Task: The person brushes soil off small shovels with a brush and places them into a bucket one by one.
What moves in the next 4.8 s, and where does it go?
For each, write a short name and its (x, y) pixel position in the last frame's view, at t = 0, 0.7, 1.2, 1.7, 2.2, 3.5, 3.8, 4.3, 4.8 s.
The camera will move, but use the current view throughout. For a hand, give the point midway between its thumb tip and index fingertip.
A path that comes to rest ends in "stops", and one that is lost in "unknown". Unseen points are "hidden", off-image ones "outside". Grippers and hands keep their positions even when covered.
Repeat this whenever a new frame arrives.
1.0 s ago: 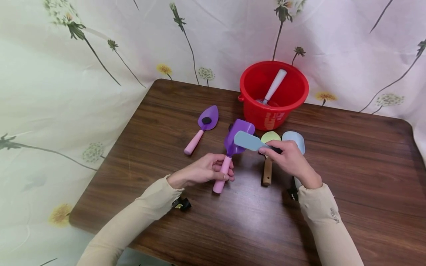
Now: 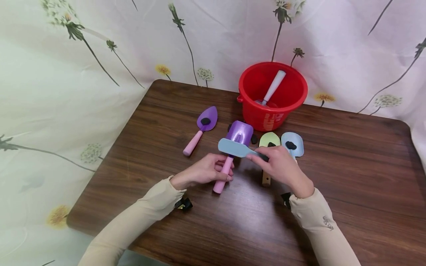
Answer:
light blue brush: (242, 150) (257, 136) (246, 148) (251, 142) (260, 133) (266, 129) (252, 141) (249, 148) (268, 135)
square purple shovel with pink handle: (232, 154) (232, 161) (233, 160) (234, 163) (235, 163) (232, 155) (233, 153) (236, 155) (236, 161)
left hand: (224, 174) (222, 181) (222, 179) (220, 183) (221, 181) (224, 175) (226, 172) (227, 174) (224, 179)
right hand: (241, 158) (253, 147) (246, 156) (249, 152) (259, 143) (261, 140) (251, 152) (249, 155) (265, 146)

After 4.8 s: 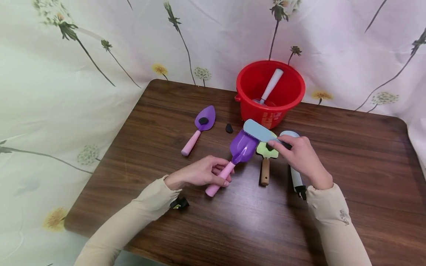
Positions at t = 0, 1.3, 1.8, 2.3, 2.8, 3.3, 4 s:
light blue brush: (266, 134) (297, 142) (297, 141) (294, 139) (299, 142) stops
square purple shovel with pink handle: (234, 160) (251, 104) (257, 99) (262, 97) stops
left hand: (222, 179) (229, 110) (236, 99) (229, 93) (190, 114) (182, 136) (186, 138)
right hand: (263, 145) (296, 152) (294, 151) (292, 149) (296, 152) stops

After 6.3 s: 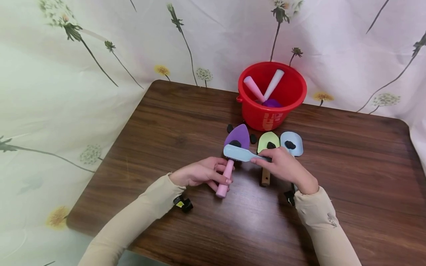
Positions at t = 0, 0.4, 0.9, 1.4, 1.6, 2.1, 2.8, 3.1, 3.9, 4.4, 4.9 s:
light blue brush: (246, 155) (247, 154) (248, 148) (251, 141) (252, 137) (245, 154) (256, 136) (245, 151) (252, 141) (249, 145) (247, 150)
pointed purple shovel with pink handle: (232, 159) (231, 162) (231, 166) (228, 168) (228, 168) (229, 167) (230, 166) (229, 165) (231, 165) stops
black lump of soil: (235, 144) (236, 143) (238, 138) (240, 130) (236, 127) (225, 118) stops
left hand: (223, 176) (222, 181) (222, 186) (220, 187) (220, 187) (221, 186) (222, 187) (223, 185) stops
right hand: (247, 164) (246, 162) (246, 157) (247, 149) (248, 145) (245, 161) (255, 146) (246, 159) (254, 151) (249, 154) (247, 157)

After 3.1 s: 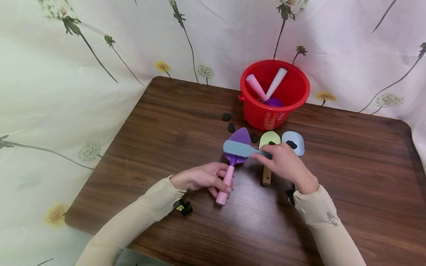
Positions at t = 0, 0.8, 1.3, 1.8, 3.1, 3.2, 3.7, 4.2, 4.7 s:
light blue brush: (246, 151) (254, 141) (251, 145) (249, 150) (247, 154) (248, 153) (255, 137) (247, 151) (252, 143)
right hand: (247, 158) (256, 150) (251, 153) (248, 156) (250, 164) (250, 162) (255, 147) (247, 160) (254, 152)

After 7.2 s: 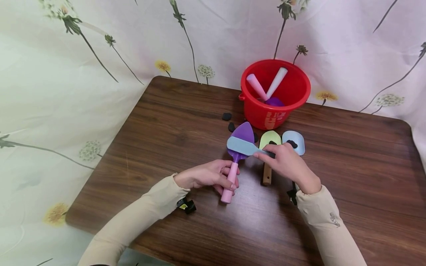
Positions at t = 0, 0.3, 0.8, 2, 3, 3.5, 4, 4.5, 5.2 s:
light blue brush: (250, 149) (257, 136) (252, 142) (259, 131) (258, 133) (250, 146) (251, 146) (260, 131) (250, 150)
right hand: (248, 157) (256, 147) (251, 152) (256, 145) (257, 145) (250, 156) (250, 156) (259, 145) (249, 160)

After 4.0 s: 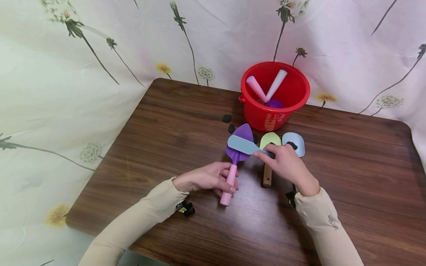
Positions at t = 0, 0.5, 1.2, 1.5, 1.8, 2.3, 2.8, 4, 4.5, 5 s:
light blue brush: (250, 148) (260, 133) (249, 152) (254, 144) (260, 134) (248, 152) (253, 146) (268, 132) (252, 148) (250, 149)
pointed purple shovel with pink handle: (234, 163) (234, 164) (236, 163) (236, 164) (236, 165) (235, 163) (235, 164) (231, 155) (228, 151) (232, 152)
left hand: (227, 184) (227, 185) (228, 184) (228, 185) (228, 185) (228, 182) (227, 185) (221, 174) (224, 166) (225, 169)
right hand: (250, 157) (259, 146) (248, 161) (254, 153) (259, 147) (247, 160) (253, 157) (268, 145) (252, 157) (249, 159)

